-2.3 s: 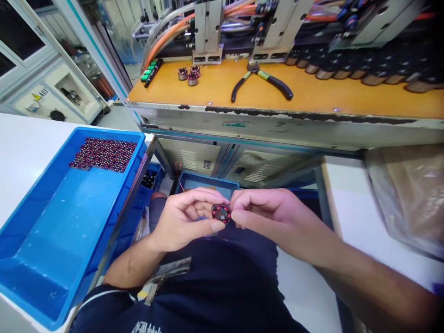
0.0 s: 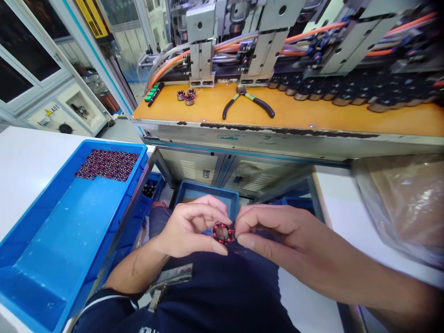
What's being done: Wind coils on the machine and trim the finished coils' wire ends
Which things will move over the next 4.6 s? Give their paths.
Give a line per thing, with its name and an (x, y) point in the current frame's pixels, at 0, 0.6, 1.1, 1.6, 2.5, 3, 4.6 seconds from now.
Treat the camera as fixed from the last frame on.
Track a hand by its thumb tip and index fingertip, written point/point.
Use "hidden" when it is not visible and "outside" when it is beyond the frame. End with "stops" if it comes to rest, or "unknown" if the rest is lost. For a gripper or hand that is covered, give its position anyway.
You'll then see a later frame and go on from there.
red-wire wound coil: (223, 233) (223, 236) (222, 227) (223, 216) (211, 222) (215, 240) (206, 226)
left hand: (228, 273)/(232, 226) (224, 273)/(230, 227) (229, 258)/(230, 217) (222, 231)/(226, 211) (197, 244)/(213, 217) (191, 242)/(216, 237) (191, 238)/(207, 221)
right hand: (237, 236)/(245, 252) (239, 238)/(233, 239) (239, 228)/(232, 231) (239, 218)/(235, 223) (223, 225)/(224, 228) (230, 240)/(228, 243) (215, 231)/(217, 229)

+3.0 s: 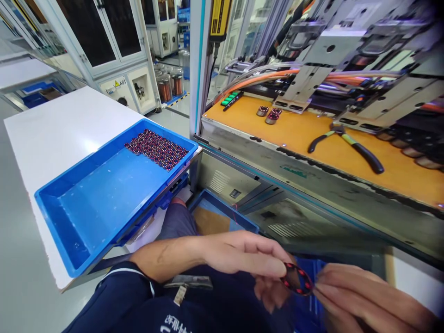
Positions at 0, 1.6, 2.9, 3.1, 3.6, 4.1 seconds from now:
red-wire wound coil: (297, 278) (286, 257) (289, 235) (289, 231) (311, 243) (295, 243)
left hand: (282, 269)/(292, 273) (275, 263)/(283, 251) (289, 258)/(295, 228) (285, 254)/(297, 234) (255, 199)/(259, 197) (306, 266)/(319, 239)
right hand: (318, 288)/(306, 288) (303, 269)/(299, 267) (312, 244)/(310, 261) (295, 245)/(293, 263) (297, 245)/(309, 235) (297, 257)/(305, 251)

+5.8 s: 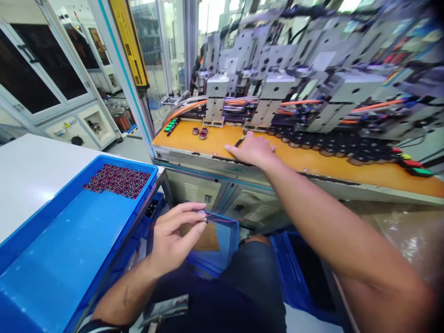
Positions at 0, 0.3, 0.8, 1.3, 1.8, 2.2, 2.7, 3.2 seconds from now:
red-wire wound coil: (202, 216) (189, 211) (201, 216) (201, 220) (202, 219) (202, 219) (206, 226) (203, 228)
black and green wire cutters: (247, 141) (256, 163) (238, 258) (230, 252) (229, 253) (234, 249) (235, 256) (230, 257)
left hand: (203, 227)/(209, 220) (191, 221)/(195, 215) (201, 227)/(206, 218) (201, 232)/(207, 224) (202, 232)/(207, 223) (204, 233)/(206, 227) (203, 240)/(192, 228) (202, 243)/(191, 230)
right hand: (224, 147)/(248, 137) (258, 178)/(255, 159) (245, 284)/(233, 247) (241, 279)/(224, 240) (241, 279)/(223, 241) (242, 276)/(226, 241) (252, 292)/(233, 246) (245, 293)/(227, 245)

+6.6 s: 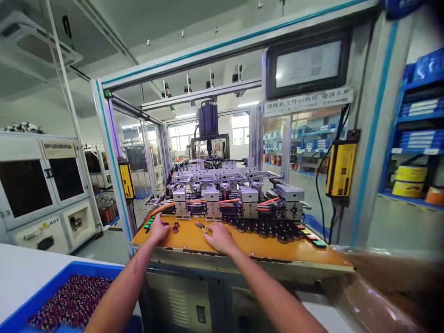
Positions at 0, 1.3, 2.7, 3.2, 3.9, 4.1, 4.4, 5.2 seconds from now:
copper-wire wound coil: (165, 224) outside outside outside outside outside outside outside
left hand: (167, 211)/(165, 209) outside/(156, 296) outside outside outside outside outside outside
right hand: (202, 230)/(206, 226) outside outside outside outside outside outside outside

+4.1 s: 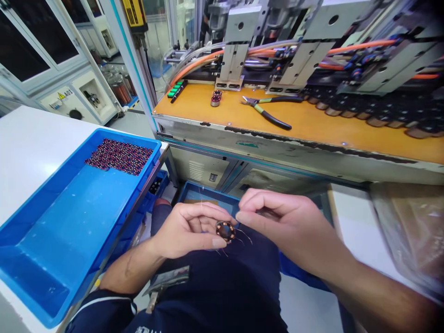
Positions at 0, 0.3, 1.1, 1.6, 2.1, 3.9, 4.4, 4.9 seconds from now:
copper-wire wound coil: (225, 231) (223, 233) (219, 234) (221, 237) (217, 232) (223, 219) (219, 228) (225, 247)
left hand: (228, 250)/(233, 222) (226, 253)/(230, 225) (222, 255)/(226, 224) (224, 277)/(229, 225) (224, 276)/(227, 227) (219, 257)/(210, 231) (209, 252)/(224, 224) (211, 254)/(229, 235)
right hand: (230, 211)/(247, 227) (228, 228)/(239, 238) (230, 232)/(239, 247) (235, 236)/(239, 251) (248, 245)/(248, 245) (240, 214)/(236, 219) unknown

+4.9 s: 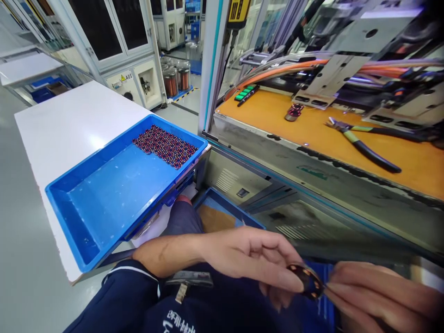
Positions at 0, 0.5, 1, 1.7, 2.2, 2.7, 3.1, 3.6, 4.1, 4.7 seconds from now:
black and green wire cutters: (355, 137) (355, 137) (355, 137) (355, 137) (355, 137) (355, 137) (355, 137) (355, 137) (355, 137) (364, 131)
copper-wire wound coil: (305, 281) (307, 258) (313, 242) (322, 245) (320, 242) (321, 247) (321, 242) (317, 242) (306, 240) (291, 224)
left hand: (296, 284)/(302, 267) (285, 258)/(287, 236) (309, 271)/(278, 238) (320, 274)/(304, 241) (316, 269)/(316, 245) (321, 270)/(311, 248) (317, 265)/(327, 228) (316, 262)/(334, 240) (307, 253)/(333, 247) (283, 240)/(310, 239)

